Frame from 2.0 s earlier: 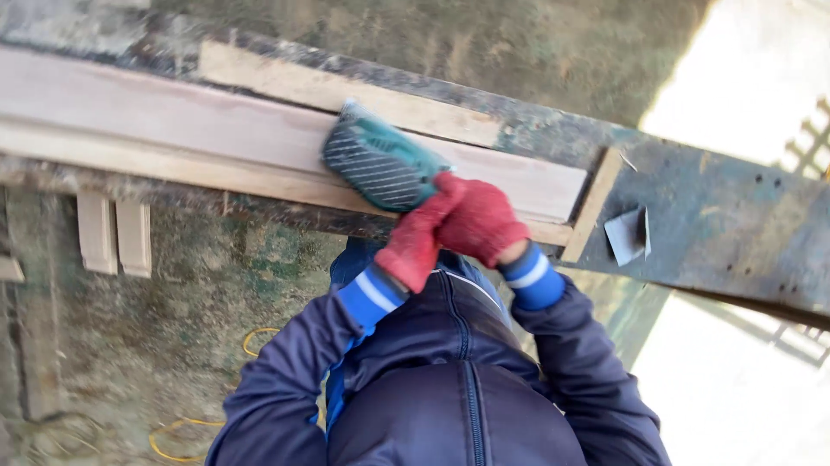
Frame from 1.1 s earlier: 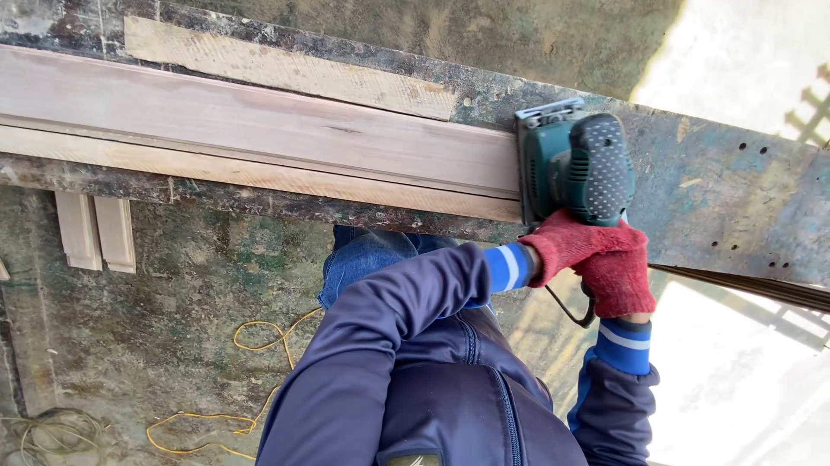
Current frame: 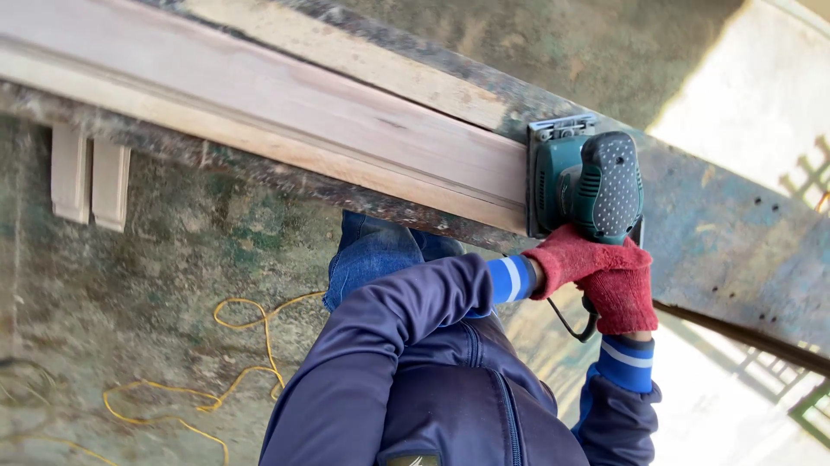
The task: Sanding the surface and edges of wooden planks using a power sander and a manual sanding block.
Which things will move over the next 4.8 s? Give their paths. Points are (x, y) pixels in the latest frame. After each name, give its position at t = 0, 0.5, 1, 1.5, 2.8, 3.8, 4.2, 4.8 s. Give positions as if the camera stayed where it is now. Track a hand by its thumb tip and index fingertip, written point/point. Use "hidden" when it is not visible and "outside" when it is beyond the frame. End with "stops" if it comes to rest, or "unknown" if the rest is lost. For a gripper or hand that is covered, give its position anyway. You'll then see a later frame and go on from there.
teal power sander: (586, 184) (405, 111) (138, 53) (121, 26) (578, 106) outside outside outside
left hand: (636, 257)/(623, 235) (476, 165)/(473, 144) (225, 40)/(251, 40) (155, 51)/(191, 33) (627, 176)/(606, 179) outside outside outside
right hand: (570, 264)/(594, 243) (429, 198)/(448, 160) (208, 97)/(216, 94) (282, 111)/(288, 107) (580, 212)/(583, 214) (131, 49)/(135, 19) outside outside

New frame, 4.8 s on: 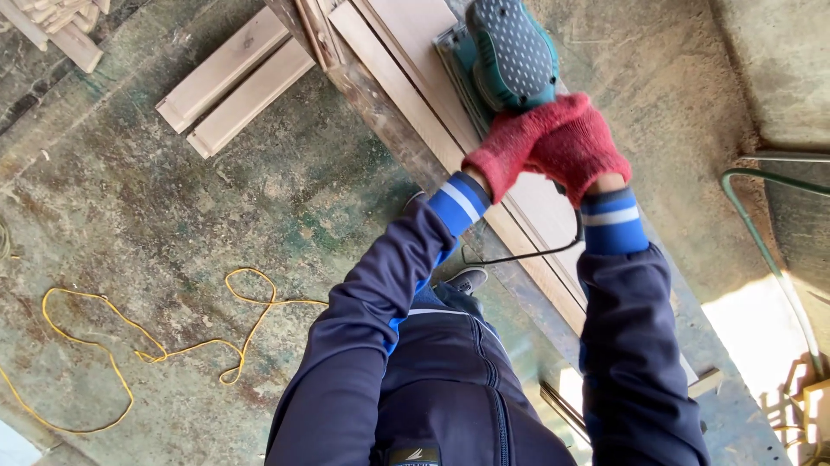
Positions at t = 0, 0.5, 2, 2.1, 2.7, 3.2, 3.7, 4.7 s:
teal power sander: (502, 65) (562, 174) (630, 382) (623, 359) (632, 388) (636, 373) outside outside
left hand: (577, 106)/(557, 113) (627, 213)/(590, 209) (667, 453)/(610, 399) (660, 422)/(611, 379) (669, 456)/(628, 435) (623, 426)/(607, 409) outside (477, 337)/(474, 322)
right hand: (522, 152)/(541, 133) (567, 237)/(575, 223) (608, 425)/(613, 415) (605, 410)/(612, 388) (594, 426)/(610, 421) (591, 400)/(590, 391) outside outside

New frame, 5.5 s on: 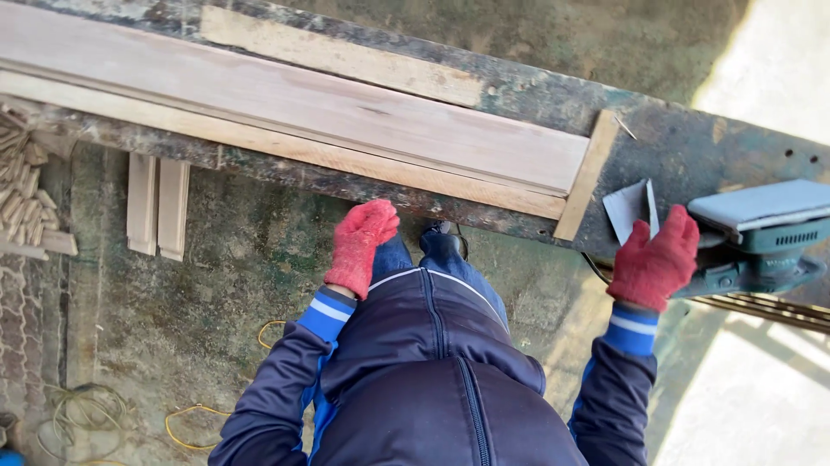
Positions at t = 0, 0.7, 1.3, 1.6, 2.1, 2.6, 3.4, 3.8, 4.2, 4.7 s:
folded grey sandpaper: (632, 211) (434, 160) (430, 102) (284, 128) (327, 122) (152, 95) outside (4, 124) (102, 114) (26, 105)
long pale wooden plank: (253, 97) (253, 97) (253, 97) (253, 97) (251, 114) (181, 124) (208, 121) (188, 133) (165, 110) (161, 107)
left hand: (382, 216)/(384, 204) (244, 209)/(247, 201) outside outside outside outside outside outside outside outside
right hand: (649, 227)/(682, 214) (442, 162)/(441, 121) (384, 100)/(386, 90) (215, 135)/(202, 101) (246, 117)/(247, 100) (36, 109)/(28, 64) outside outside outside outside

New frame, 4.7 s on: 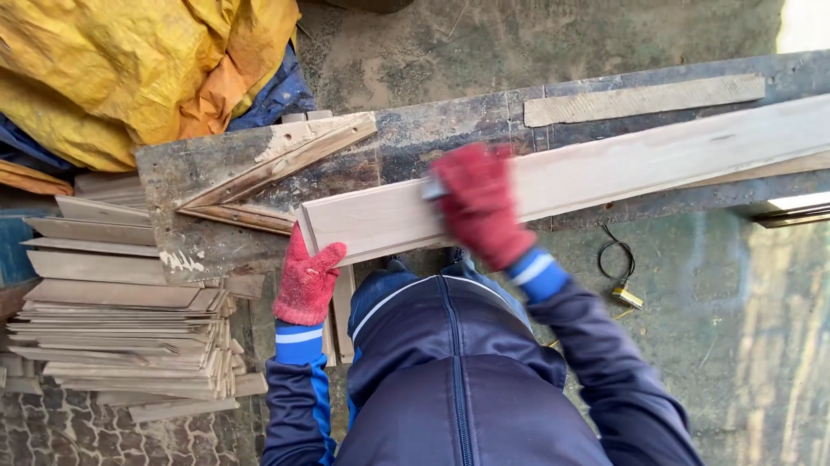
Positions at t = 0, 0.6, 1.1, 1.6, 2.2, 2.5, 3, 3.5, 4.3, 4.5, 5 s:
folded grey sandpaper: (434, 189) (451, 184) (528, 155) (546, 143) (600, 163) (604, 166) (396, 198) (370, 197) (371, 171) (367, 188) (371, 168)
long pale wooden plank: (590, 175) (585, 182) (574, 169) (597, 153) (598, 156) (616, 150) (640, 163) (641, 150) (659, 146) (653, 134) (647, 130)
left hand: (348, 245)/(307, 214) (347, 248)/(310, 217) (332, 252)/(291, 215) (332, 200)/(302, 179) (349, 200)/(332, 145) (307, 154)/(342, 139) (323, 135)/(377, 109) (315, 137)/(376, 110) (332, 148)/(386, 124) (321, 146)/(374, 117) (332, 152)/(385, 121)
right hand: (435, 198)/(429, 167) (445, 202)/(447, 155) (516, 174)/(523, 126) (476, 194)/(478, 145) (608, 170)/(612, 133) (601, 176)/(612, 140) (390, 219)/(393, 173) (361, 214)/(363, 170) (366, 163)/(376, 131) (371, 173)/(373, 132) (389, 148)/(385, 105)

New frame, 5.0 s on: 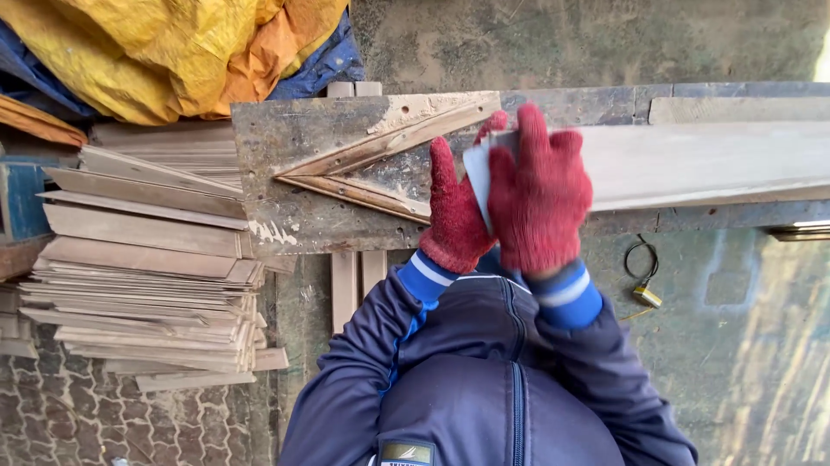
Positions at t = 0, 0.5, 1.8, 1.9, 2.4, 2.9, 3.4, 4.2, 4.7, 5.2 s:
folded grey sandpaper: (485, 171) (511, 140) (590, 208) (539, 208) (566, 206) (688, 187) (747, 195) (753, 172) (689, 175) (677, 188)
long pale wooden plank: (720, 162) (708, 169) (704, 195) (699, 193) (722, 183) (702, 174) (705, 184) (690, 183) (694, 194) (694, 194)
left hand: (437, 146)/(503, 121) (442, 148)/(518, 130) (400, 145)/(449, 133) (407, 147)/(450, 135) (443, 159)/(457, 140) (468, 181)/(449, 147) (459, 193)/(440, 164) (458, 197)/(434, 202) (606, 176)/(586, 146) (590, 169)/(587, 138)
right hand: (506, 151)/(522, 106) (512, 120)/(553, 81) (574, 220)/(579, 178) (539, 221)/(537, 177) (567, 219)/(564, 177) (669, 205)/(674, 167) (725, 204)/(730, 165) (744, 180)/(764, 151) (676, 184)/(694, 150) (664, 200)/(675, 167)

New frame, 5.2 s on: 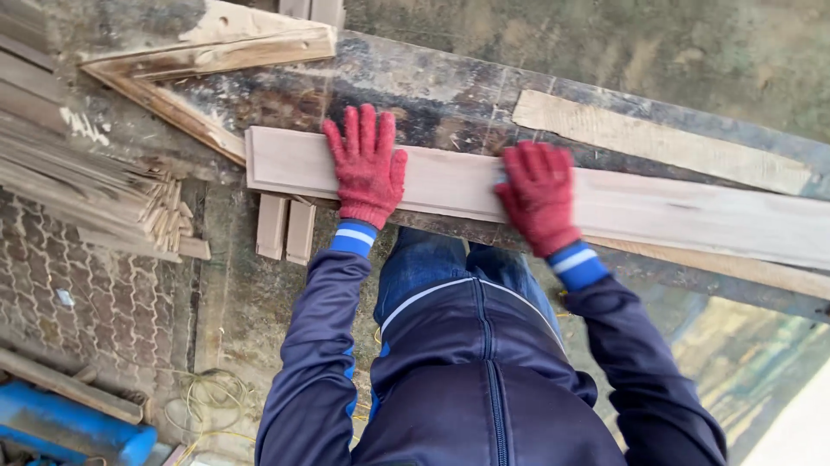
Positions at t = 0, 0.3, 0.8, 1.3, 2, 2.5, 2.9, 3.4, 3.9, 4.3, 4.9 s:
folded grey sandpaper: (504, 179) (446, 173) (475, 156) (551, 168) (677, 160) (674, 171) (670, 166) (758, 189) (663, 181) (546, 161) (529, 163)
left hand: (407, 149)/(392, 113) (399, 146)/(385, 113) (396, 139)/(374, 104) (425, 172)/(391, 118) (529, 112)/(497, 70) (520, 111)/(483, 69) (506, 116)/(464, 79) (505, 99)/(455, 67) (498, 98)/(467, 67) (497, 101)/(468, 69) (476, 110)/(451, 75)
right hand: (495, 189)/(500, 153) (449, 184)/(443, 146) (483, 164)/(480, 131) (553, 179)/(565, 143) (663, 171)/(671, 137) (670, 182)/(688, 144) (672, 176)/(695, 142) (755, 190)/(776, 159) (642, 193)/(667, 158) (542, 178)/(556, 137) (523, 179)/(537, 140)

